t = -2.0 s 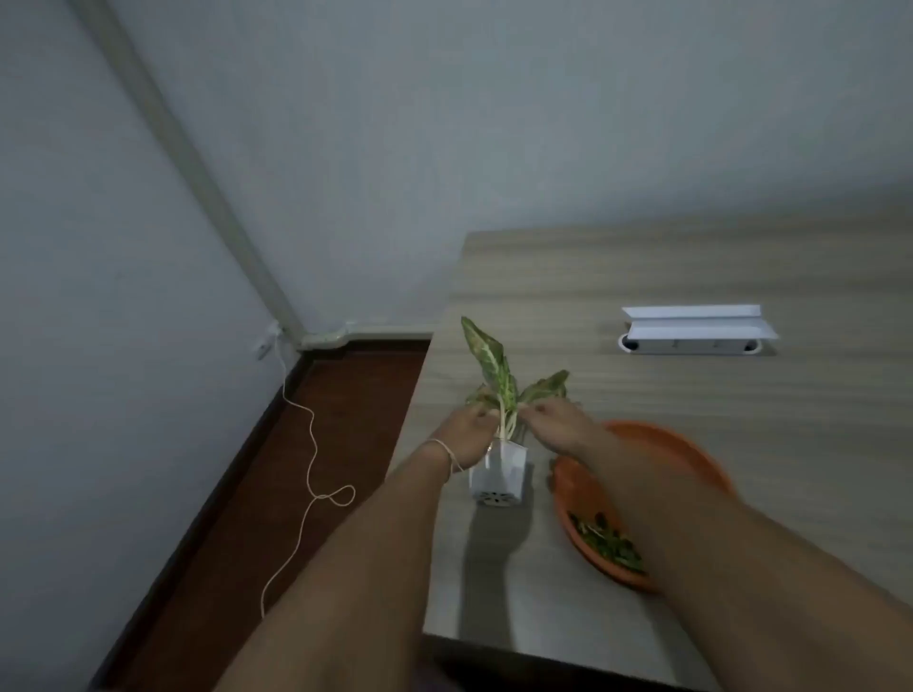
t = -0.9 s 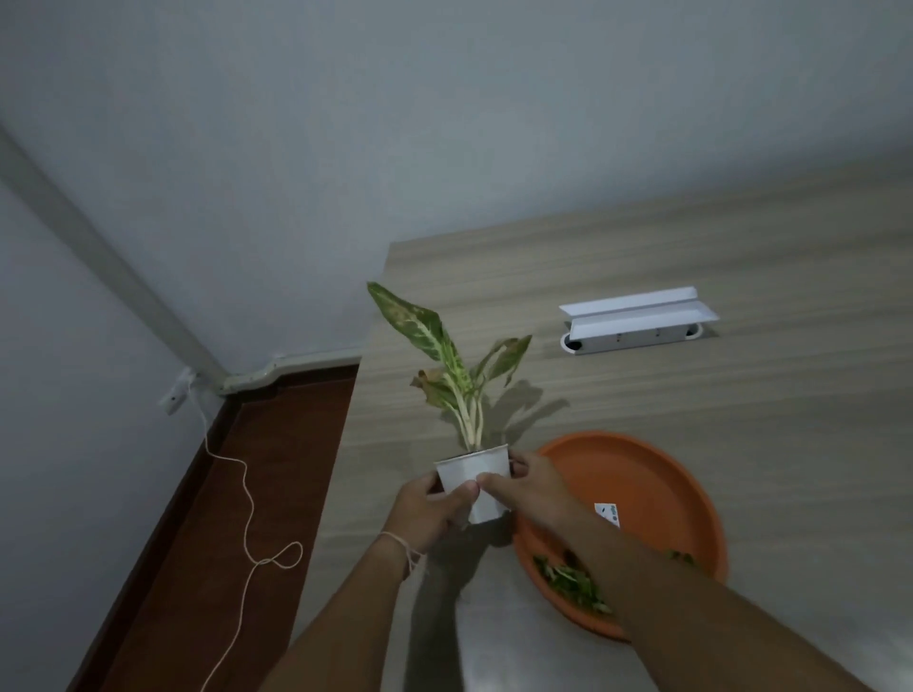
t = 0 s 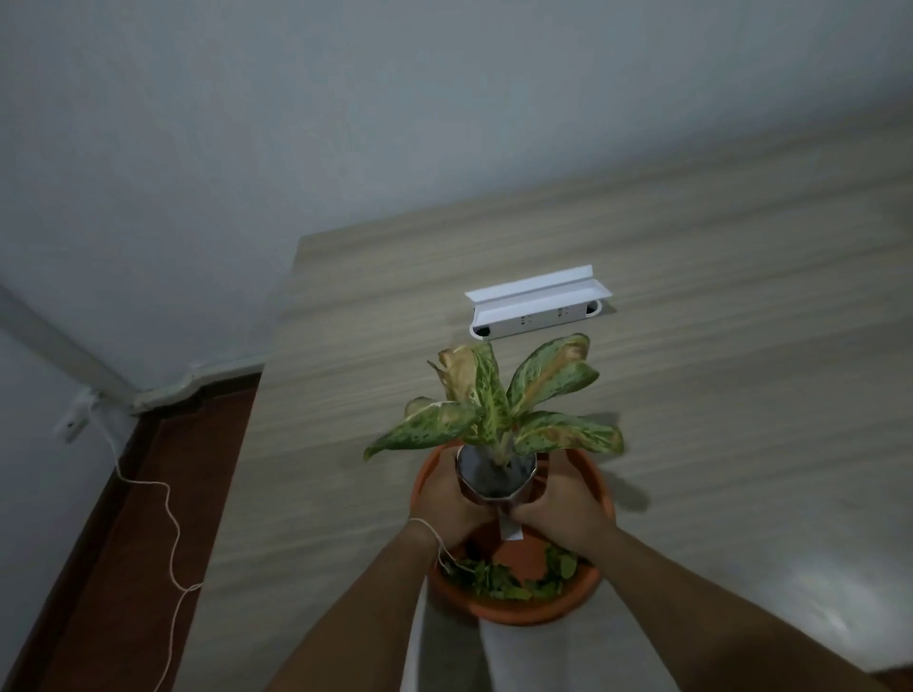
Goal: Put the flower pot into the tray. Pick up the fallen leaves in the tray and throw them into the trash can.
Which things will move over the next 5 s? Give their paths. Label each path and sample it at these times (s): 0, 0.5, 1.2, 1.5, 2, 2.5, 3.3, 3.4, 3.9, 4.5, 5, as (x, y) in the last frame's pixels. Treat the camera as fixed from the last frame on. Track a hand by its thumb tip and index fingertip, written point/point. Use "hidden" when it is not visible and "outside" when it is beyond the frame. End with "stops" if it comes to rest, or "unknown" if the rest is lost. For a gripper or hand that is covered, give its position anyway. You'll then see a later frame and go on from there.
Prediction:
bunch of green fallen leaves: (478, 576) (478, 576) (473, 564) (472, 566) (469, 554) (450, 538) (220, 624) outside outside outside outside
bunch of green fallen leaves: (522, 589) (522, 589) (491, 571) (486, 571) (487, 568) (502, 539) (326, 578) (269, 596) outside outside outside
left hand: (511, 494)/(491, 455) (493, 522)/(471, 450) (471, 585)/(470, 557) (474, 577)/(472, 552) (464, 566)/(473, 552) (443, 540)/(437, 529) (226, 624)/(216, 626) outside outside outside outside
right hand: (505, 503)/(527, 454) (495, 508)/(522, 464) (480, 585)/(487, 562) (478, 570)/(482, 557) (484, 555)/(489, 562) (507, 543)/(513, 563) (332, 581)/(329, 591) (278, 595)/(272, 602) outside outside outside

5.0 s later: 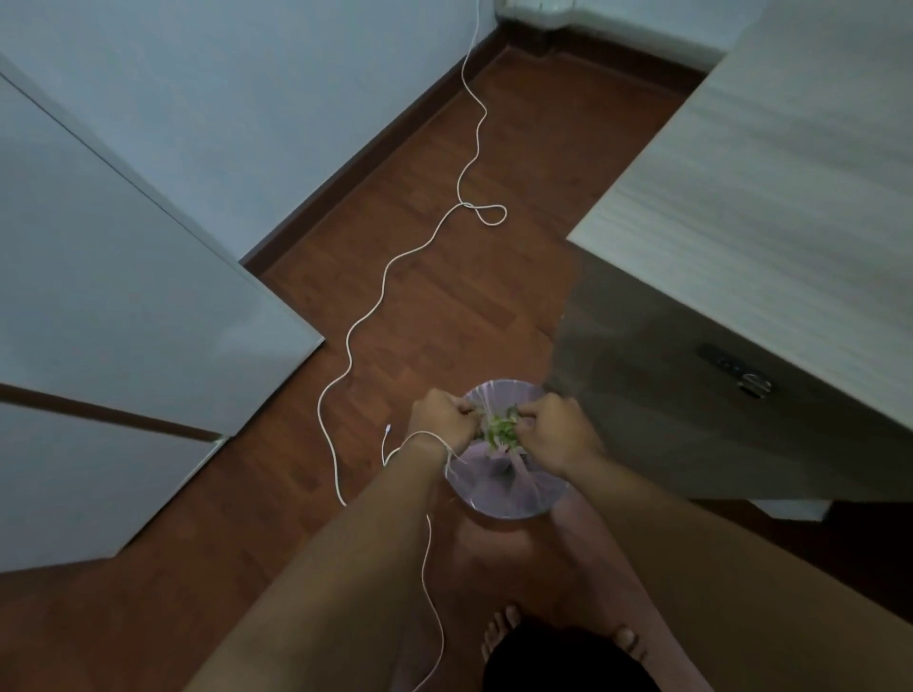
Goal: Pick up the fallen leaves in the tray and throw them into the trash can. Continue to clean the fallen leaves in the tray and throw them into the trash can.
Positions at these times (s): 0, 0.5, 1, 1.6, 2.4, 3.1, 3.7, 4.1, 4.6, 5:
bunch of green fallen leaves: (495, 429) (508, 463) stops
bunch of green fallen leaves: (509, 434) (511, 471) stops
small clump of green leaves: outside outside outside outside outside outside outside outside outside (502, 230)
few green leaf scraps: hidden hidden hidden hidden outside outside outside outside (676, 130) (385, 254)
left hand: (480, 419)/(477, 421) (457, 396)/(458, 407) (409, 159)/(403, 150) outside outside outside outside outside (683, 98)/(694, 109) (374, 247)/(383, 251)
right hand: (519, 423)/(518, 431) (532, 423)/(527, 403) (584, 193)/(574, 146) outside outside outside outside outside outside (537, 220)/(518, 212)

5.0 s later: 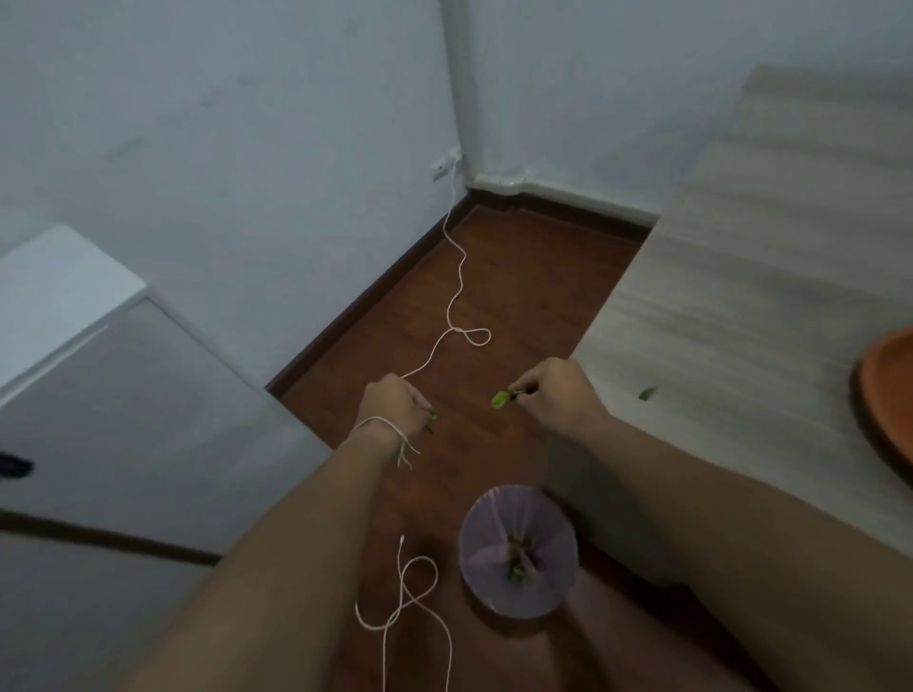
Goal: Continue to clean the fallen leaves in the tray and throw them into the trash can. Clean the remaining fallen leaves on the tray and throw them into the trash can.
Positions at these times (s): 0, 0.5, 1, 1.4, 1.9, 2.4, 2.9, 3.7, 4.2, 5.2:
small clump of green leaves: (504, 399) (498, 464) (514, 498) (516, 552) hidden hidden hidden hidden hidden hidden
few green leaf scraps: (431, 419) (464, 472) (490, 500) (512, 562) hidden hidden hidden hidden hidden hidden
narrow green leaf: (648, 394) (648, 394) (648, 394) (648, 394) hidden hidden hidden (669, 395) (889, 406) hidden
left hand: (424, 416)/(431, 419) (455, 467)/(463, 471) (482, 498)/(484, 502) (487, 505)/(487, 509) (673, 377)/(662, 364) (657, 391)/(649, 392) (668, 395)/(664, 404) (668, 388)/(654, 394) (887, 404)/(871, 409) outside
right hand: (525, 396)/(512, 390) (515, 461)/(504, 463) (521, 502)/(531, 517) (503, 526)/(502, 492) (575, 500)/(571, 491) (888, 417)/(875, 431) outside outside outside outside

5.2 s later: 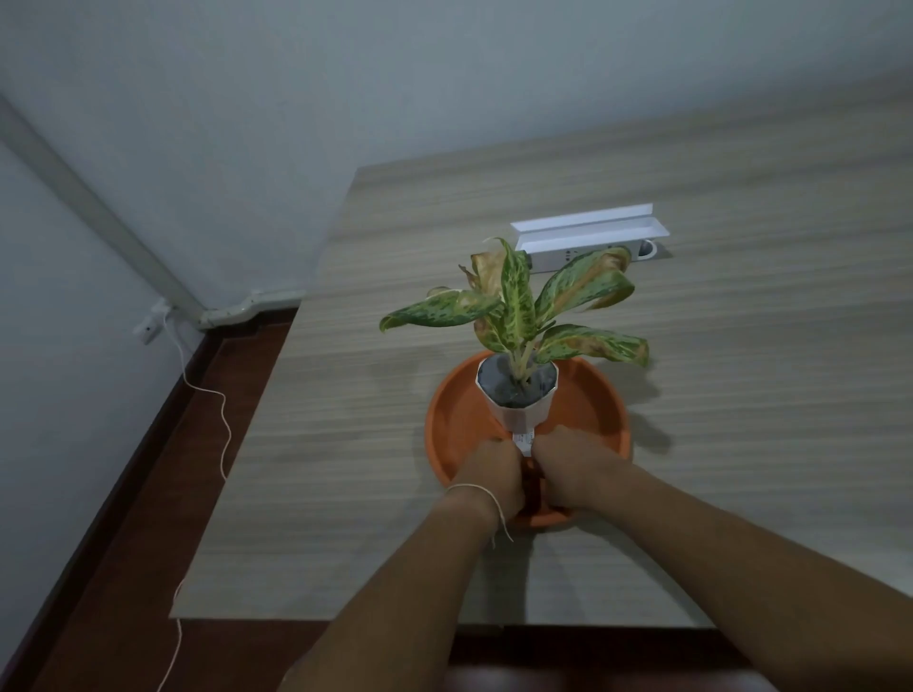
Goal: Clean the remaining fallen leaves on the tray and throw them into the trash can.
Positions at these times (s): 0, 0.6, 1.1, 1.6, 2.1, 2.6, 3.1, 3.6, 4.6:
left hand: (523, 476)/(519, 475) (505, 452)/(504, 454) (329, 448)/(333, 455) (87, 624)/(100, 626) outside outside outside outside (488, 470)/(489, 452)
right hand: (548, 480)/(549, 477) (527, 460)/(535, 473) (434, 413)/(435, 415) (217, 522)/(211, 526) outside outside outside outside (551, 482)/(560, 479)

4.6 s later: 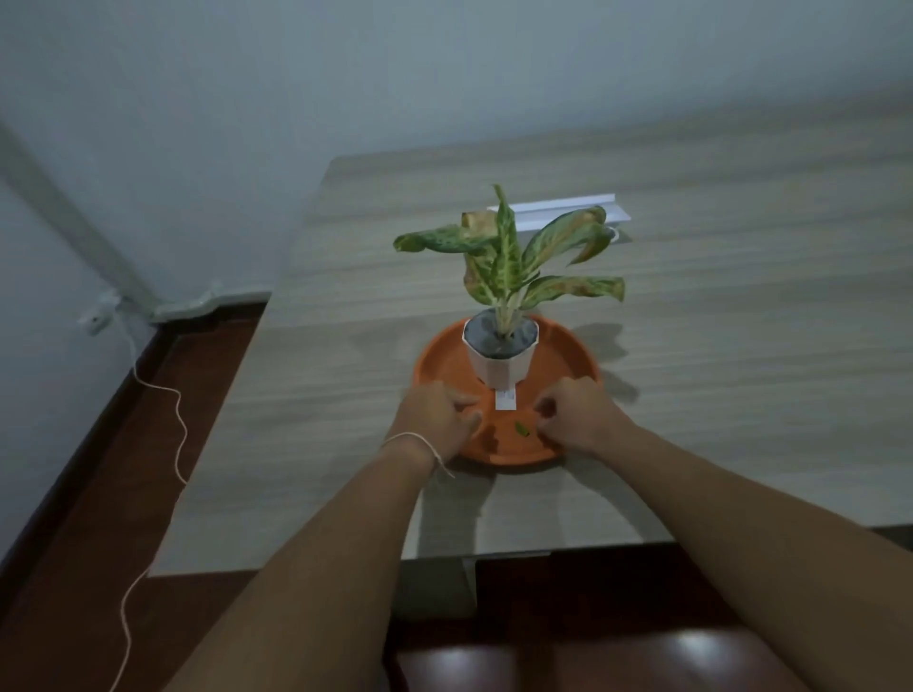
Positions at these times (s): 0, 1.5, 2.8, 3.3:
tiny green leaf: (522, 428) (414, 406) hidden hidden
left hand: (478, 410)/(478, 397) (362, 418)/(363, 409) outside outside
right hand: (535, 424)/(542, 423) (417, 409)/(428, 419) outside outside

